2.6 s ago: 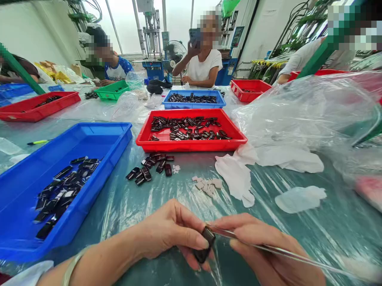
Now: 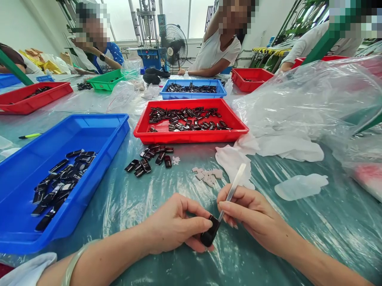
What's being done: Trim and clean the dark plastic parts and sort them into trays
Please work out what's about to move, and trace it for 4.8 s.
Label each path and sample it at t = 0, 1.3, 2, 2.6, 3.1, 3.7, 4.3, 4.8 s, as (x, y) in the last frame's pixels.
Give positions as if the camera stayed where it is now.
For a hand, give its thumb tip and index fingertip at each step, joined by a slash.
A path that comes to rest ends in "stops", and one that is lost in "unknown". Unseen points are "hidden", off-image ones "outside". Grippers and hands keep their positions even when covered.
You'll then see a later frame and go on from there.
metal tweezers: (232, 192) (230, 192) (220, 203) (224, 214) stops
white plastic insert: hidden hidden (211, 217) (213, 216) (221, 221) (214, 225) (211, 223) (217, 230)
left hand: (224, 221)/(219, 230) (219, 225)/(218, 232) (219, 246)/(223, 231) (219, 243)/(224, 228) (221, 245)/(228, 228) (218, 240)/(225, 230) (217, 236)/(217, 228) (223, 252)/(221, 235)
right hand: (218, 201)/(221, 208) (217, 202)/(219, 208) (225, 215)/(241, 223) (221, 221)/(210, 221) (224, 219)/(219, 225) (224, 230)/(215, 230) (244, 231)/(233, 213) (283, 189)/(279, 178)

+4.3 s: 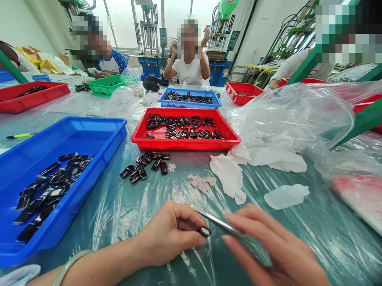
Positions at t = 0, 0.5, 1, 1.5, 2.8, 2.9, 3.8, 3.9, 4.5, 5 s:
black plastic shell: (204, 232) (208, 240) (211, 257) (211, 260) (210, 263) (210, 262) (211, 259) (210, 259) (209, 256) (210, 261)
translucent squeeze bottle: (286, 196) (283, 198) (239, 239) (232, 242) (235, 249) (234, 247) (234, 230) (243, 217) (276, 196) (241, 239)
white plastic insert: (205, 231) (210, 238) hidden hidden hidden hidden hidden (212, 259) (211, 256) hidden
left hand: (210, 244)/(210, 236) (216, 260)/(214, 243) (216, 280)/(217, 255) (214, 284)/(217, 260) (215, 282)/(219, 264) (216, 282)/(218, 264) (217, 283)/(217, 261) (216, 283)/(216, 260) (215, 276)/(216, 255) (214, 283)/(216, 262)
right hand: (236, 239)/(226, 221) (272, 198)/(268, 188) (257, 229)/(230, 216) (252, 233)/(224, 223) (262, 252)/(226, 233) (265, 250)/(224, 233) (248, 220)/(227, 215) (250, 212)/(238, 200) (268, 194)/(266, 186) (253, 231)/(232, 225)

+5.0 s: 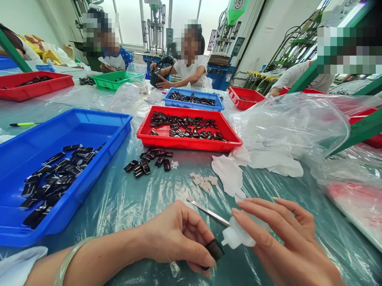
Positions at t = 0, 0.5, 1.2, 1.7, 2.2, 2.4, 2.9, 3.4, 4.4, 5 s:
black plastic shell: (214, 251) (215, 252) (211, 251) (211, 254) (206, 241) (205, 240) (205, 233) (202, 232) (203, 232) (199, 226)
translucent squeeze bottle: (243, 232) (238, 233) (280, 194) stops
white plastic insert: hidden hidden (213, 251) (213, 254) (209, 241) (208, 241) hidden hidden hidden hidden
left hand: (218, 270)/(218, 252) (218, 268)/(217, 253) (217, 269)/(220, 253) (217, 271)/(218, 256) (208, 254)/(209, 243) (210, 255)/(210, 244) (206, 246)/(208, 237) (206, 246)/(209, 239) (208, 244)/(209, 240) (208, 226)/(201, 225)
right hand: (254, 226)/(234, 219) (256, 250)/(226, 221) (266, 199)/(270, 186) (270, 205)/(274, 189) (192, 205)/(190, 211) (198, 202)/(195, 211) (216, 237)/(210, 238) (212, 237)/(198, 232) (216, 241)/(201, 236) (177, 163)/(178, 161)

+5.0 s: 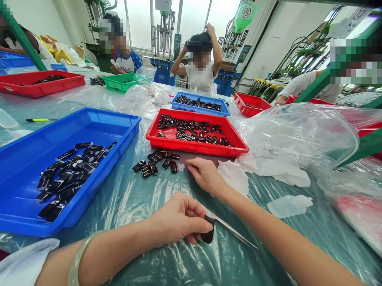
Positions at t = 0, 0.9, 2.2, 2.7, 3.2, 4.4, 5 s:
black plastic shell: (208, 229) (208, 227) (210, 224) (211, 227) (210, 224) (210, 221) (199, 211)
small pale plastic cap: hidden (198, 180) (213, 219) (214, 220) (213, 219) hidden hidden
left hand: (218, 229)/(210, 228) (220, 225)/(210, 223) (210, 236)/(214, 233) (209, 235)/(214, 236) (209, 235)/(213, 236) (210, 233)/(212, 231) (204, 220)/(204, 195)
right hand: (184, 166)/(185, 164) (201, 186)/(199, 190) (216, 227)/(210, 219) (220, 225)/(215, 225) (216, 229)/(212, 221) (218, 227)/(213, 217) (220, 217)/(209, 212)

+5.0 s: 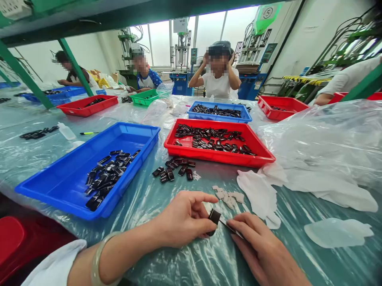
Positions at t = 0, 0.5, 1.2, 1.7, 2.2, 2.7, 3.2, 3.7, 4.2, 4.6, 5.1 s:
translucent squeeze bottle: (337, 233) (337, 233) (337, 233) (337, 233) (337, 233) (337, 233) (330, 231) (266, 235) (259, 242) (256, 243) (259, 248)
black plastic shell: hidden hidden hidden (196, 185) (222, 230) (221, 234) (226, 240) (230, 255) (232, 261) stops

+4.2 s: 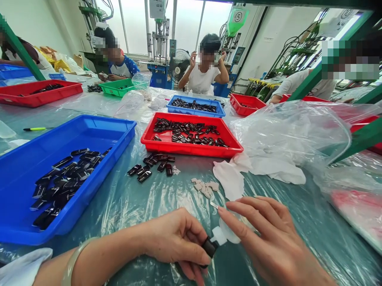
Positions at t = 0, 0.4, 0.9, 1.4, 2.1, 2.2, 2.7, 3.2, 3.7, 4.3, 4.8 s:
translucent squeeze bottle: (232, 228) (230, 230) (232, 234) (235, 238) (230, 231) (229, 231) (232, 236) (234, 236) (231, 232) (244, 226) (280, 202)
left hand: (221, 260)/(212, 264) (220, 264)/(212, 268) (221, 263)/(211, 269) (220, 264)/(212, 271) (219, 264)/(209, 270) (219, 265)/(210, 272) (219, 270)/(212, 274) (220, 265)/(212, 269) (220, 266)/(213, 270) (217, 267)/(215, 265) (212, 264)/(219, 252)
right hand: (245, 228)/(220, 216) (241, 231)/(216, 216) (244, 231)/(220, 221) (246, 235)/(221, 225) (242, 233)/(215, 222) (240, 231)/(216, 221) (243, 227)/(220, 223) (245, 233)/(222, 223) (241, 222)/(220, 218) (251, 221)/(236, 208) (267, 199)/(267, 194)

